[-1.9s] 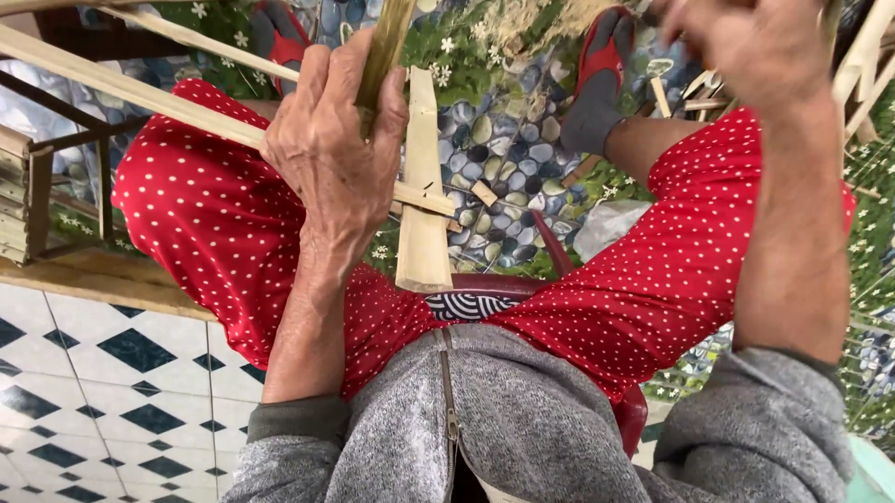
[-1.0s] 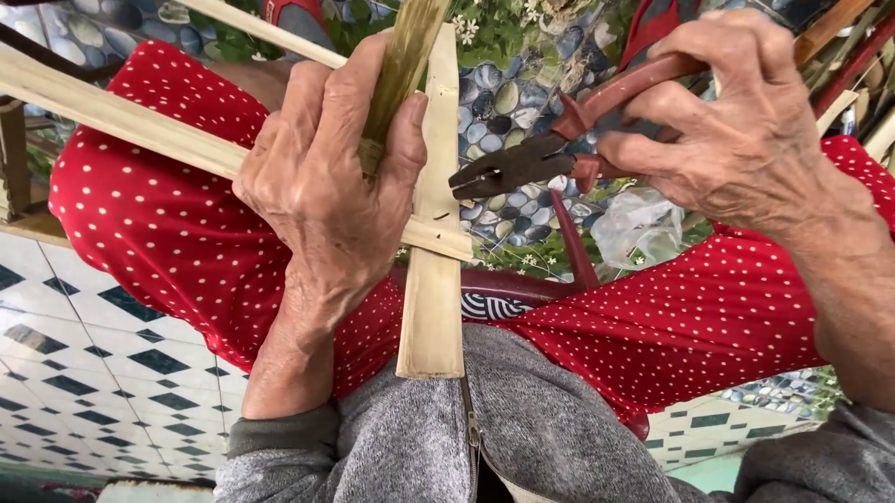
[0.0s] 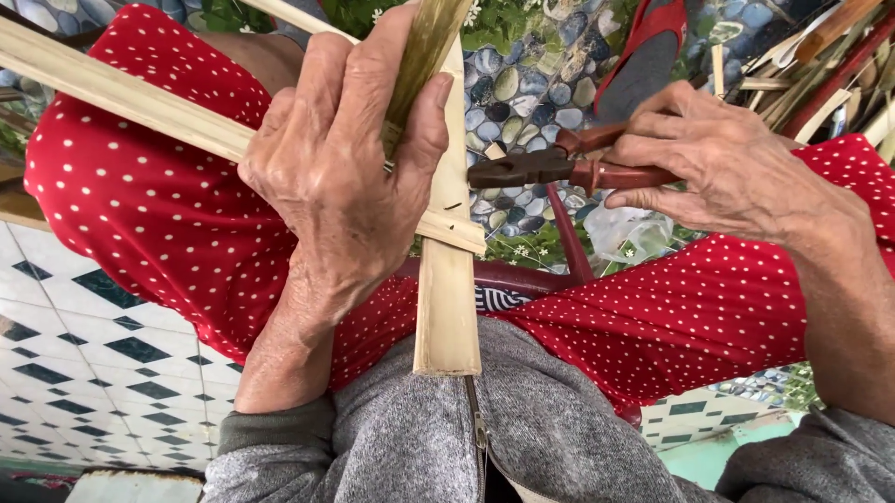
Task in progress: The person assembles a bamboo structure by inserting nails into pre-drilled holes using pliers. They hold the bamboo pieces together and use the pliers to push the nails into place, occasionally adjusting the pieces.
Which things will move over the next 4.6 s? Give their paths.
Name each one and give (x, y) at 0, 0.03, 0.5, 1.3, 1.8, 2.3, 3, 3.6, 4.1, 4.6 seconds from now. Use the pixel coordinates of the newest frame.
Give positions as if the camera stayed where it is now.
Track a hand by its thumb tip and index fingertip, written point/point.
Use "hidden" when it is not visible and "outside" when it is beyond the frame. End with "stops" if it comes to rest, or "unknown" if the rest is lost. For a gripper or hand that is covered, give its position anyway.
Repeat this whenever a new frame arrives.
bamboo slat frame: (422, 67) (423, 66) (423, 67) (418, 65) (410, 62) (413, 61) (409, 59) (411, 69) (405, 50) (411, 24)
red-handled pliers: (573, 161) (574, 160) (548, 146) (613, 111) (574, 115) (555, 125) (537, 120) (519, 113) (509, 106) (551, 98)
left hand: (439, 69)/(398, 11) (438, 68)/(399, 13) (442, 69)/(401, 13) (440, 69)/(398, 8) (434, 59)/(391, 0) (435, 58)/outside (435, 54)/outside (435, 54)/(393, 2) (423, 50)/outside (425, 39)/outside
right hand: (621, 205)/(615, 154) (619, 199)/(612, 154) (585, 181)/(602, 140) (636, 81)/(638, 40) (598, 62)/(578, 57) (564, 65)/(554, 46) (517, 72)/(533, 45) (528, 27)/(490, 29) outside/(494, 24) outside/(557, 10)

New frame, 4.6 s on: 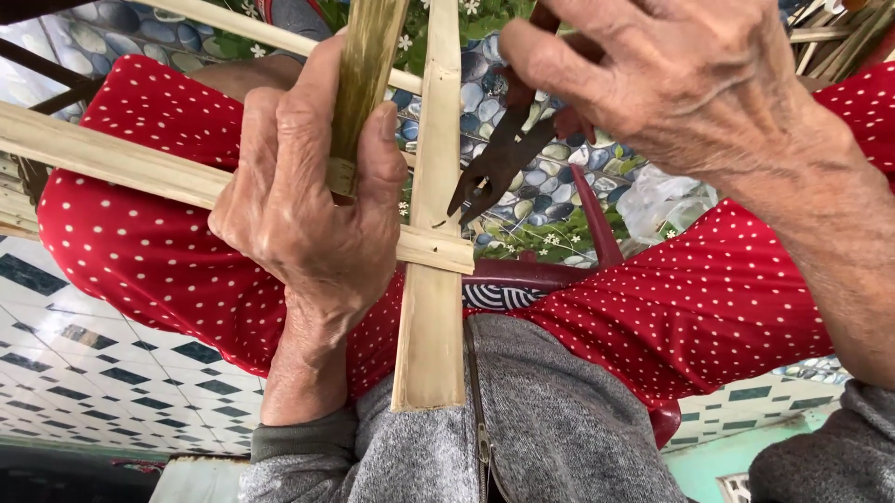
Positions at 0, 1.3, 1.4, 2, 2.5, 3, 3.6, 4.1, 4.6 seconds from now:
bamboo slat frame: (362, 87) (361, 99) (354, 107) (350, 120) (352, 116) (370, 111) (372, 91) (373, 72) (388, 84)
red-handled pliers: (534, 120) (529, 103) (554, 99) (591, 178) (609, 165) (550, 163) (542, 186) (569, 188) (545, 188)
left hand: (377, 101)/(338, 43) (376, 96)/(328, 46) (376, 92)/(331, 53) (373, 97)/(325, 57) (375, 90)/(326, 51) (394, 99)/(346, 41) (396, 90)/(338, 32) (379, 79)/(346, 33) (388, 135)/(363, 91)
right hand: (549, 12)/(529, 31) (570, 45)/(545, 46) (588, 66)/(565, 58) (599, 214)/(597, 160) (617, 205)/(613, 141) (551, 216)/(550, 156) (559, 229)/(564, 201) (588, 234)/(582, 179) (551, 239)/(547, 188)

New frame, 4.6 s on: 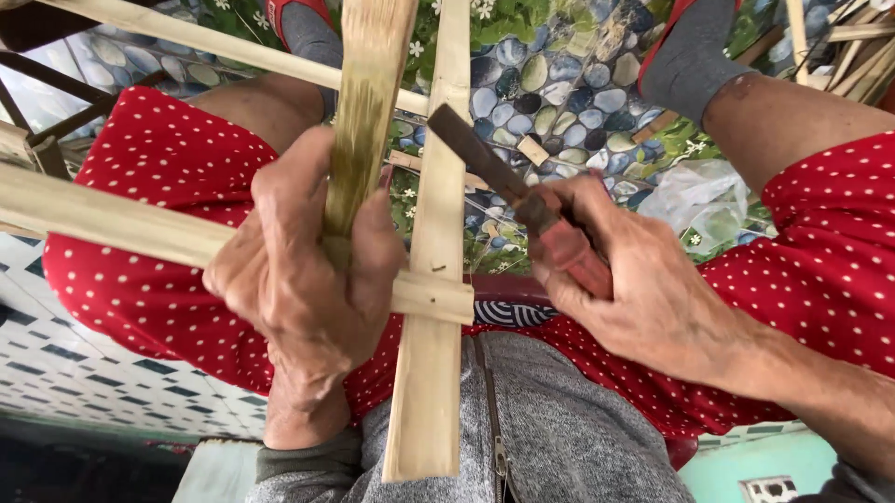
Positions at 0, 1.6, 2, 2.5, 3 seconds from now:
bamboo slat frame: (361, 133) (354, 194) (362, 100) stops
red-handled pliers: (538, 217) (574, 195) (556, 245) (570, 231) (572, 241)
left hand: (361, 184)/(335, 140) (360, 110)/(352, 174) (374, 101)/(333, 77) (364, 107)/(329, 68) (365, 107)/(327, 67)
right hand: (544, 271)/(541, 216) (574, 218)/(595, 207) (566, 285)/(567, 257) (581, 262)/(584, 247) (579, 277)/(592, 259)

